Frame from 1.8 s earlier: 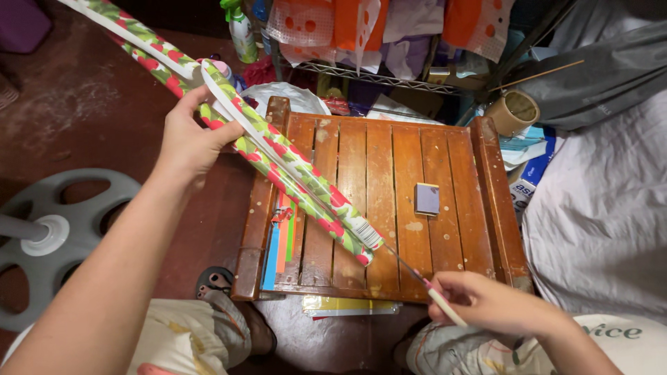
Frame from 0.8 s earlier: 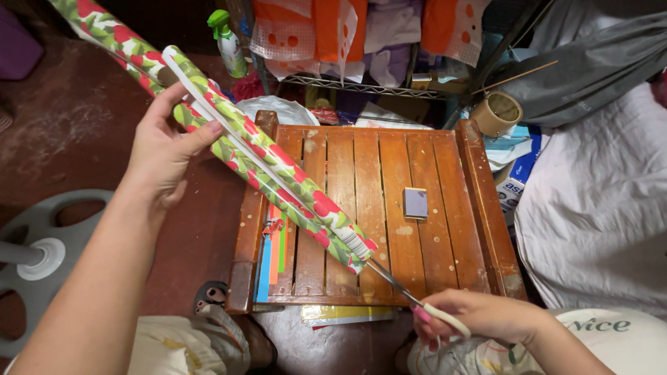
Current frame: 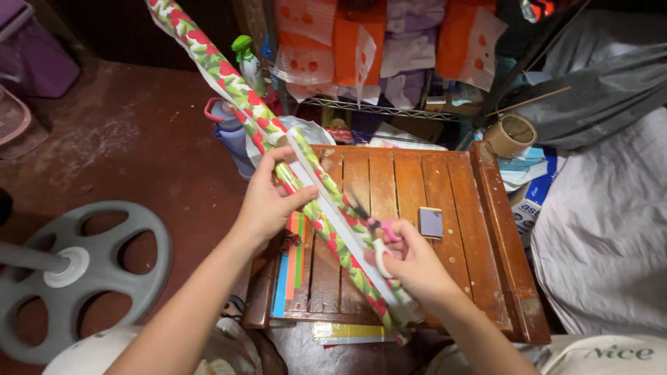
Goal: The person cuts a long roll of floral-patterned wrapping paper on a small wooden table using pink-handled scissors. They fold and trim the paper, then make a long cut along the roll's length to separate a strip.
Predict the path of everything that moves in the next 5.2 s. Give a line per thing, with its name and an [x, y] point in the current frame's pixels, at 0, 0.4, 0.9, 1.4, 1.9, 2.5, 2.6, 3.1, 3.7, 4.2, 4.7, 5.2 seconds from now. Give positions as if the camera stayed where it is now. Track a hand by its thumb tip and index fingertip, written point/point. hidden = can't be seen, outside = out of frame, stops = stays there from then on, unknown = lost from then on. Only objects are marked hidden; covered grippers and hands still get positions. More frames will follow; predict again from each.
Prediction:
floral wrapping paper roll: [287, 161] [296, 176] [299, 180] [298, 178] [290, 180] [285, 179] [284, 177] [321, 191] [329, 221] [347, 209] [338, 218] [341, 221]
pink and white handled scissors: [379, 231] [376, 222] [369, 234] [377, 237] [454, 346] [437, 347] [435, 347] [487, 234] [476, 225] stops
left hand: [315, 192]/[296, 152] [330, 208]/[296, 179] [342, 250]/[303, 205] [340, 244]/[337, 213] [334, 235]/[326, 204] [330, 235]/[321, 201] [331, 235]/[322, 202] [392, 256]/[376, 226] [398, 297]/[380, 265] [422, 276]/[398, 238] [388, 302]/[366, 255] [396, 295]/[389, 256]
right hand: [371, 255]/[378, 236] [369, 246]/[381, 237] [375, 254]/[379, 241] [384, 259]/[390, 246] outside outside outside [481, 246]/[499, 247] [443, 243]/[457, 241] [448, 281]/[445, 264] [413, 324]/[403, 281] [408, 286]/[402, 268]

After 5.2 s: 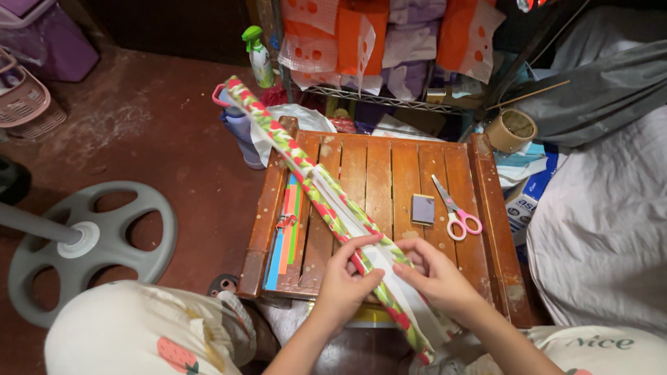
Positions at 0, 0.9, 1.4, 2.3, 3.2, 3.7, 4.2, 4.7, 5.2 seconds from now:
floral wrapping paper roll: [333, 203] [283, 153] [265, 130] [243, 118] stops
pink and white handled scissors: [454, 210] [452, 209] [454, 204] [423, 255] [423, 246] stops
left hand: [382, 275]/[378, 239] [346, 232]/[330, 188] [319, 201]/[305, 152] [311, 189]/[288, 144] [316, 193]/[292, 147] [316, 193]/[291, 148] [316, 193]/[291, 147] [322, 195]/[298, 149] [324, 194]/[300, 150]
right hand: [395, 268]/[391, 252] [455, 228]/[470, 221] [471, 221]/[463, 226] [432, 303]/[435, 310] [431, 296]/[443, 303] [428, 294]/[444, 301] [427, 290]/[444, 302] [425, 288]/[440, 299] [429, 288]/[436, 294]

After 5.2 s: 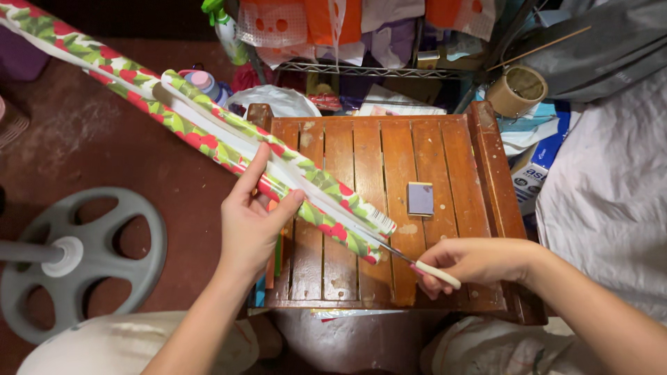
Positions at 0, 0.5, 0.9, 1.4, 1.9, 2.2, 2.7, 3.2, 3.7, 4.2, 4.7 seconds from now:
floral wrapping paper roll: [193, 117] [203, 123] [201, 122] [201, 121] [203, 123] [209, 125] [211, 125] [215, 128] [220, 128] stops
pink and white handled scissors: [412, 262] [406, 258] [406, 258] [405, 257] [404, 258] [404, 257] stops
left hand: [300, 197]/[268, 147] [309, 199]/[278, 149] [309, 199]/[277, 149] [310, 200]/[278, 150] [314, 202]/[280, 151] [320, 206]/[287, 153] [320, 209]/[289, 155] [325, 213]/[295, 159] [329, 216]/[297, 160] [333, 219]/[302, 161] [336, 221]/[305, 163]
right hand: [428, 289]/[437, 293] [425, 286]/[438, 285] [425, 284]/[437, 287] [423, 286]/[436, 283] [418, 282]/[434, 289] [418, 284]/[430, 288] [415, 285]/[428, 292] [413, 284]/[424, 291] [411, 283]/[414, 292] stops

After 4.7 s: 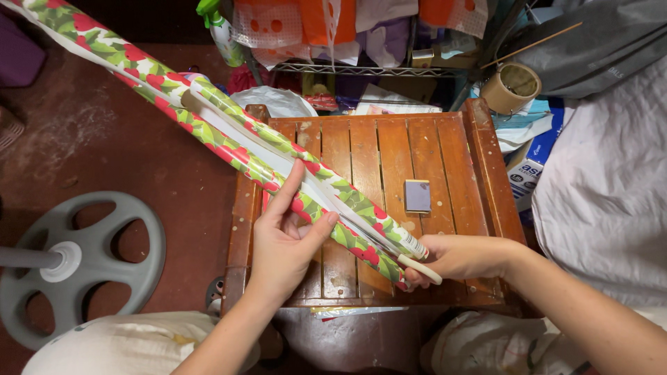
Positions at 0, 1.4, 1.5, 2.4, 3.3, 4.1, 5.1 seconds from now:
floral wrapping paper roll: [219, 125] [207, 118] [202, 116] [196, 112] [185, 108] [180, 109] [179, 110]
pink and white handled scissors: [396, 255] [419, 269] [434, 278] [401, 261] [393, 252] [385, 248] [382, 244]
left hand: [333, 218]/[301, 162] [325, 212]/[291, 153] [322, 210]/[288, 150] [329, 225]/[296, 159] stops
right hand: [406, 279]/[414, 286] [431, 300]/[444, 304] [453, 311]/[466, 311] [419, 302]/[441, 298] [401, 285]/[410, 290] [395, 285]/[412, 290] [395, 280]/[414, 282]

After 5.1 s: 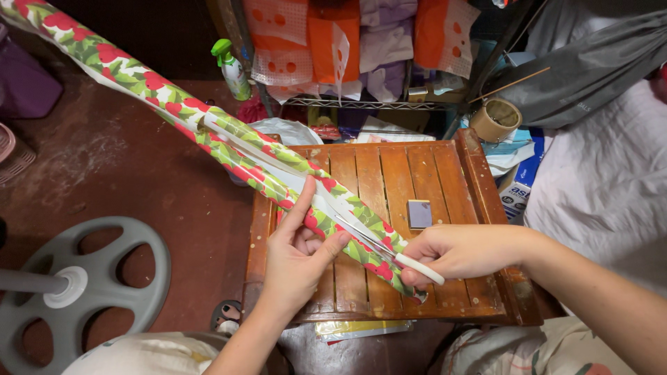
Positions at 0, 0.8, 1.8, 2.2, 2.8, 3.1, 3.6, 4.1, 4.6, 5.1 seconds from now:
floral wrapping paper roll: [219, 138] [220, 137] [233, 138] [243, 136] [261, 135] [260, 136] [254, 137] [261, 138] [268, 140] [264, 145]
left hand: [347, 238]/[312, 177] [348, 238]/[313, 178] [355, 246]/[299, 173] [330, 207]/[289, 156] [338, 211]/[304, 156] [339, 211]/[303, 158] [335, 212]/[300, 160] [340, 216]/[304, 161] [348, 220]/[313, 164] [331, 210]/[313, 171]
right hand: [407, 285]/[423, 288] [405, 282]/[424, 285] [398, 281]/[414, 287] [402, 275]/[419, 281] [410, 272]/[413, 285] [408, 271]/[411, 282] [404, 272]/[411, 282] [400, 270]/[409, 281] [396, 266]/[407, 282] [396, 272]/[409, 284]

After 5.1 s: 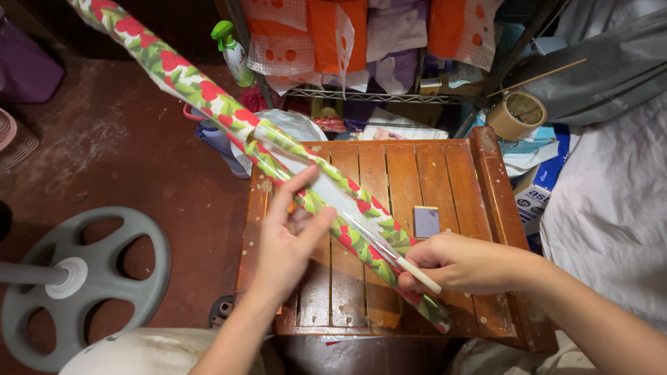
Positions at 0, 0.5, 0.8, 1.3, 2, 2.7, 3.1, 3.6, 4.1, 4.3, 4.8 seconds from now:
floral wrapping paper roll: [261, 144] [262, 149] [262, 150] [262, 152] [263, 151] [267, 150] [268, 149] [270, 149] [274, 150] stops
left hand: [333, 215]/[315, 171] [325, 211]/[303, 174] [325, 212]/[303, 173] [324, 211]/[306, 179] [328, 214]/[316, 194] [335, 220]/[329, 181] [333, 219]/[327, 182] [334, 221]/[328, 184] [338, 224]/[332, 186] stops
right hand: [401, 285]/[414, 298] [400, 285]/[415, 299] [400, 286]/[419, 298] [405, 284]/[421, 298] [408, 288]/[422, 302] [399, 287]/[422, 297] [400, 284]/[424, 294] [399, 282]/[421, 291] [399, 279]/[416, 289] [397, 276]/[408, 290] [395, 276]/[403, 289]

